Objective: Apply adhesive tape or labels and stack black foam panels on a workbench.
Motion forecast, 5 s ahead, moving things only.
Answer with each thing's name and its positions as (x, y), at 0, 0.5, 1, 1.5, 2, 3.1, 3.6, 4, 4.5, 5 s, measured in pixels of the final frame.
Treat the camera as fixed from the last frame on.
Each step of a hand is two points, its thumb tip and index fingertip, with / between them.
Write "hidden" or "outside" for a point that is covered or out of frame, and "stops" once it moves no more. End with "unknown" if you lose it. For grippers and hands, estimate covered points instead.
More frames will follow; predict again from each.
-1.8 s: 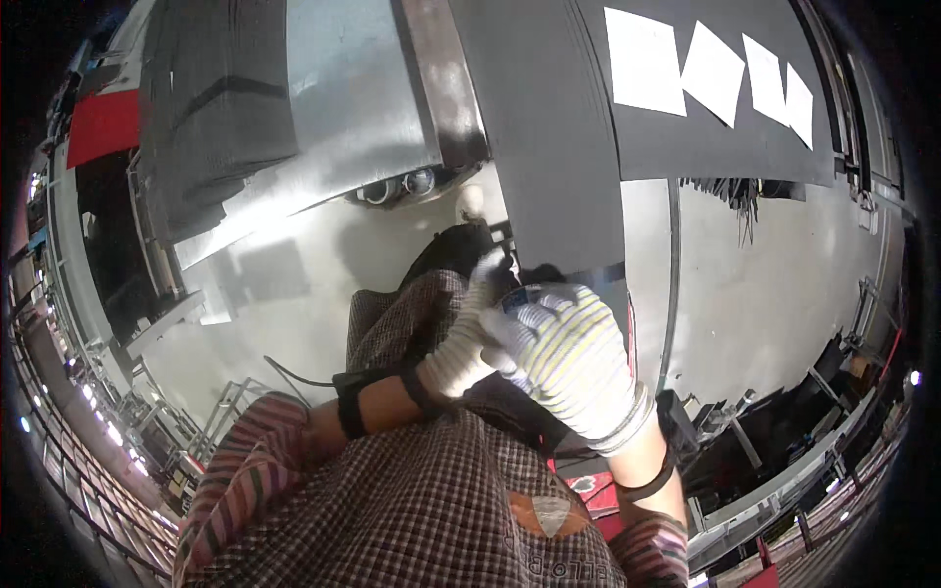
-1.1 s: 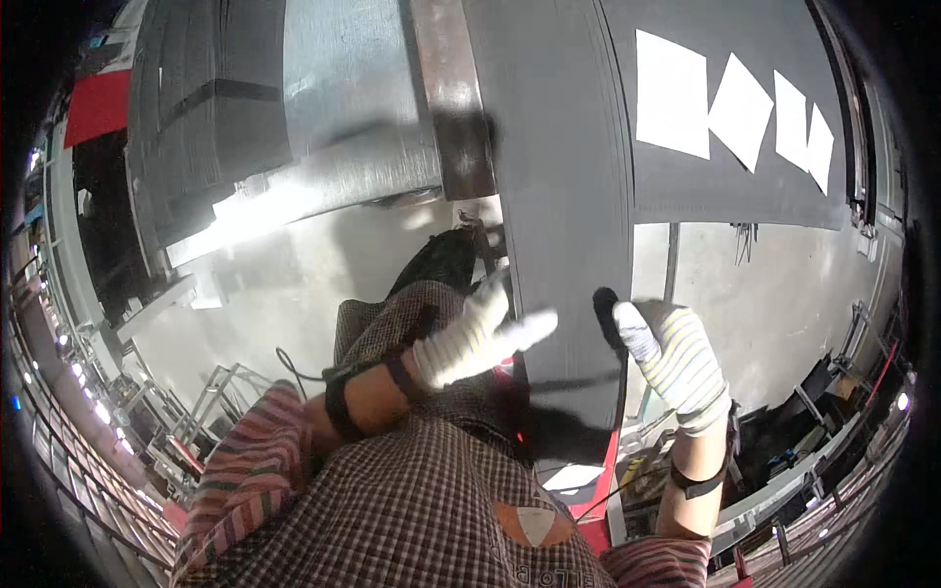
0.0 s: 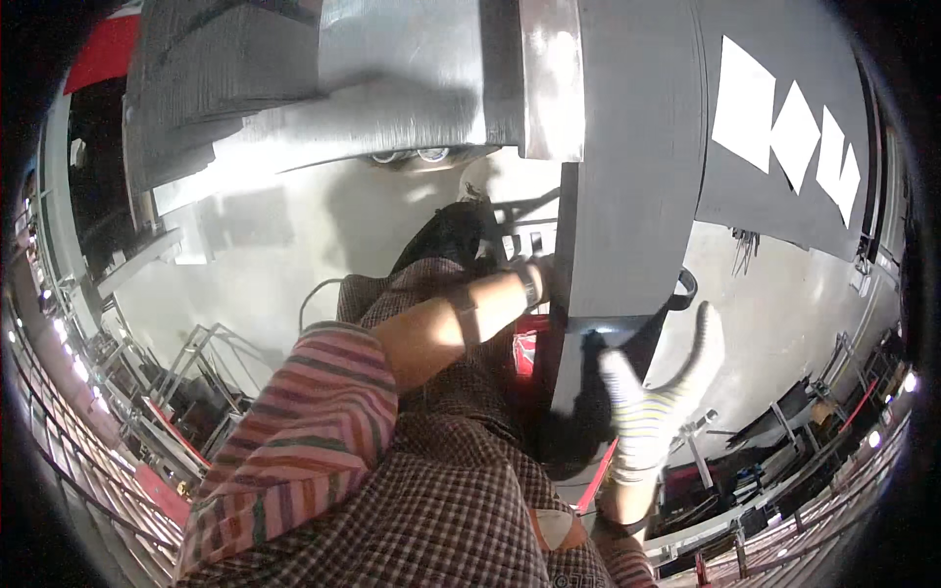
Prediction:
black tape roll: (681, 290) (585, 354) (670, 306) (687, 295) (719, 318) (669, 304) (689, 314) (703, 321) (780, 384) (628, 434)
bundle of black foam strips: (625, 213) (637, 216) (619, 240) (610, 308) (605, 402) (595, 368) (598, 381) (569, 417) (579, 394) (579, 394)
long metal bar: (551, 73) (551, 73) (551, 73) (551, 73) (551, 73) (551, 73) (551, 73) (551, 73) (551, 73) outside
left hand: (610, 250)/(617, 250) (550, 352)/(574, 316) (602, 351)/(600, 284) (592, 347)/(597, 272) (571, 306)/(555, 252) (523, 332)/(516, 318) (623, 450)/(643, 438) (601, 416)/(604, 406) (527, 202)/(527, 101) (630, 77)/outside
right hand: (608, 346)/(703, 306) (575, 357)/(688, 318) (662, 302)/(660, 298) (654, 287)/(667, 307) (689, 329)/(705, 288) (547, 378)/(674, 345) (657, 321)/(657, 275) (695, 340)/(699, 302) (786, 381)/(810, 375) (624, 427)/(622, 423)

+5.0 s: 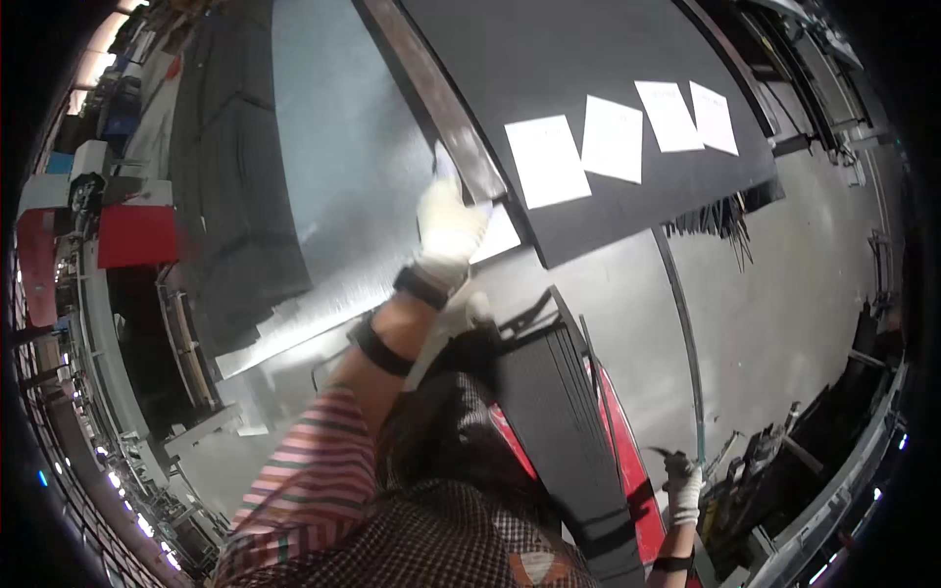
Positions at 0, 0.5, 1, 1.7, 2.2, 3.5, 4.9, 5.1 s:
black tape roll: (678, 467) (661, 463) (638, 397) (656, 331) (735, 446) (579, 333) (579, 333) (567, 345)
bundle of black foam strips: (566, 448) (565, 437) (552, 448) (546, 441) (546, 441) (532, 391) (543, 380) (539, 382)
long metal bar: (434, 81) (484, 164) stops
left hand: (482, 196)/(444, 141) (498, 459)/(510, 436) (543, 452)/(514, 456) (498, 365)/(462, 321) (638, 448)/(664, 376) (502, 399)/(499, 412) (509, 399)/(516, 385) (525, 364)/(544, 350)
right hand: (670, 463)/(668, 461) (621, 479)/(632, 470) (597, 418)/(605, 395) (638, 343)/(649, 308) (766, 497)/(773, 446) (498, 405)/(572, 354) (511, 405)/(576, 350) (508, 407)/(572, 353)

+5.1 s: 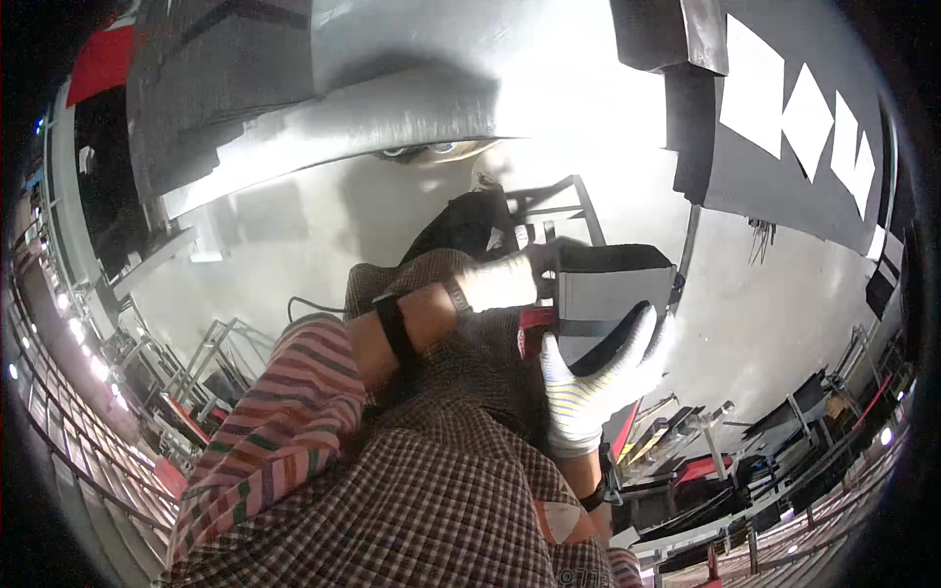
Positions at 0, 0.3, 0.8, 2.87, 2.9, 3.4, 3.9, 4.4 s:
black tape roll: (665, 303) (642, 321) (592, 358) (516, 41) (495, 10) (703, 374) (653, 388) (753, 241)
bundle of black foam strips: (603, 323) (600, 320) (636, 295) hidden hidden outside stops
bundle of black foam strips: hidden hidden hidden hidden hidden hidden outside (747, 12)
white paper label: (753, 85) (753, 85) (753, 85) (753, 85) (753, 85) (753, 85) (724, 72) (754, 170)
left hand: (563, 271)/(586, 260) (584, 245)/(609, 247) (607, 285)/(619, 246) (417, 210)/(444, 209) (425, 224)/(451, 220) (469, 173)/(495, 149) (680, 137)/(665, 129) (714, 213)/(697, 191)
right hand: (548, 334)/(655, 307) (546, 334)/(650, 307) (538, 395)/(596, 344) (387, 104)/(442, 56) (359, 68)/(415, 15) (678, 362)/(680, 355) (652, 372)/(648, 384) (729, 256)/(724, 240)

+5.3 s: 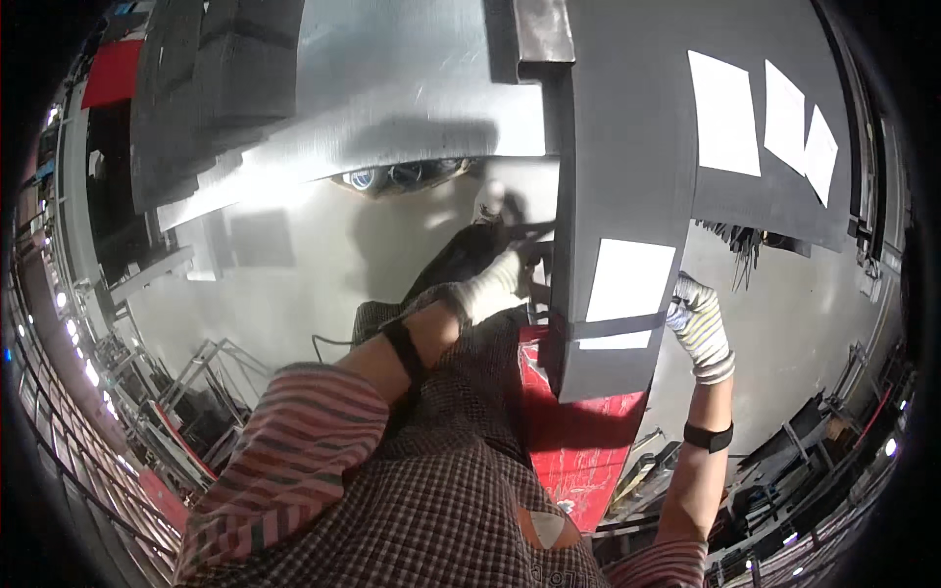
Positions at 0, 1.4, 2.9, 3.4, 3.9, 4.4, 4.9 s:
black tape roll: (678, 310) (667, 301) hidden (561, 335) (663, 279) (679, 283) (678, 310)
bundle of black foam strips: (625, 147) (615, 147) (611, 173) (597, 192) (599, 188) (595, 225) (618, 235)
white paper label: (626, 294) (613, 290) hidden hidden (588, 455) (576, 525) hidden
left hand: (555, 260)/(559, 260) (613, 341)/(590, 266) (522, 247)/(540, 255) (511, 269)/(561, 286) (570, 269)/(567, 236) (570, 262)/(566, 242) (535, 302)/(540, 275)
right hand: (656, 307)/(662, 294) (656, 281)/(655, 278) (536, 336)/(661, 288) (531, 387)/(544, 339) (653, 264)/(642, 271) (650, 284)/(665, 275) (664, 308)/(674, 297)

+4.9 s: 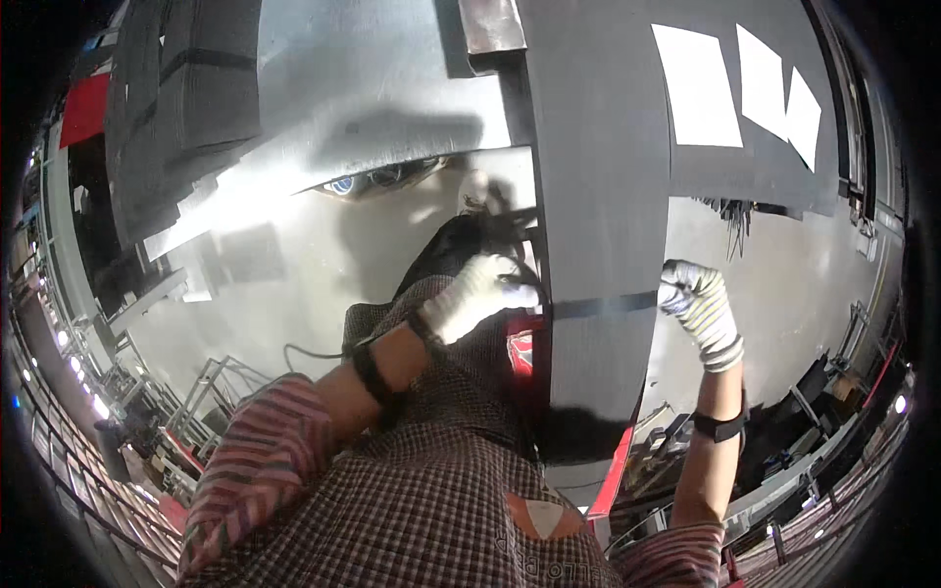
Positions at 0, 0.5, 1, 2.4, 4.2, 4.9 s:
black tape roll: (669, 291) (478, 281) (629, 316) (710, 271) (606, 328) (666, 340)
bundle of black foam strips: (603, 220) (591, 218) (573, 209) (594, 362) (571, 413) (552, 376)
long metal bar: (491, 26) (491, 26) (491, 26) (491, 26) (491, 26) outside
left hand: (525, 295)/(528, 267) (491, 284)/(505, 267) (561, 317)/(545, 264) (565, 296)/(532, 251) (619, 255)/(625, 232) (482, 82)/(469, 76)
right hand: (654, 290)/(664, 279) (527, 324)/(642, 273) (615, 339)/(619, 317) (667, 295)/(677, 250) (598, 345)/(602, 319) (652, 339)/(650, 336)

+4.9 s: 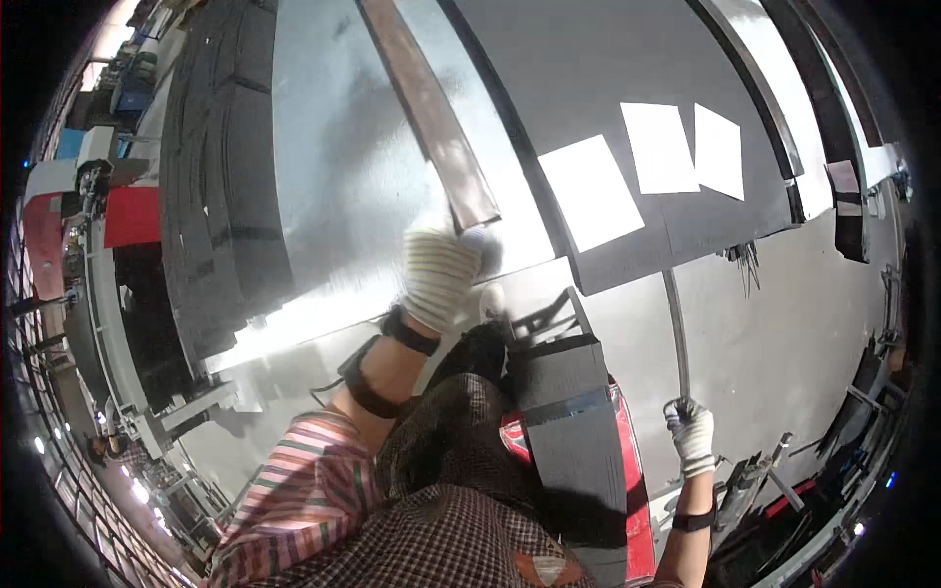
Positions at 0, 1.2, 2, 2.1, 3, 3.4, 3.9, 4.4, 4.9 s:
black tape roll: (682, 413) (609, 519) (536, 331) (613, 372) (697, 447) (709, 302) (714, 405) (721, 349) (557, 426)
bundle of black foam strips: (578, 463) (463, 292) (271, 194) (271, 194) hidden hidden hidden hidden hidden
bundle of black foam strips: (551, 110) hidden hidden hidden (616, 122) (628, 151) (631, 224) (631, 224) (647, 258)
long metal bar: (423, 103) (184, 289) stops
white paper label: (591, 193) (591, 193) (591, 193) (591, 193) (632, 278) (646, 291) (669, 388) (669, 388) (661, 381)
left hand: (472, 234)/(462, 230) (518, 489)/(507, 476) (423, 353)/(447, 329) (374, 333)/(398, 306) (633, 328)/(626, 303) (646, 316)/(636, 288) (650, 467)/(642, 442) (604, 349)/(611, 338) (568, 429)/(580, 407)
right hand: (670, 414)/(666, 412) (541, 547)/(585, 509) (490, 352)/(524, 299) (577, 379)/(602, 342) (690, 429)/(690, 437) (676, 326)/(673, 303) (707, 456)/(693, 439) (709, 362)/(718, 334) (628, 413)/(688, 348)

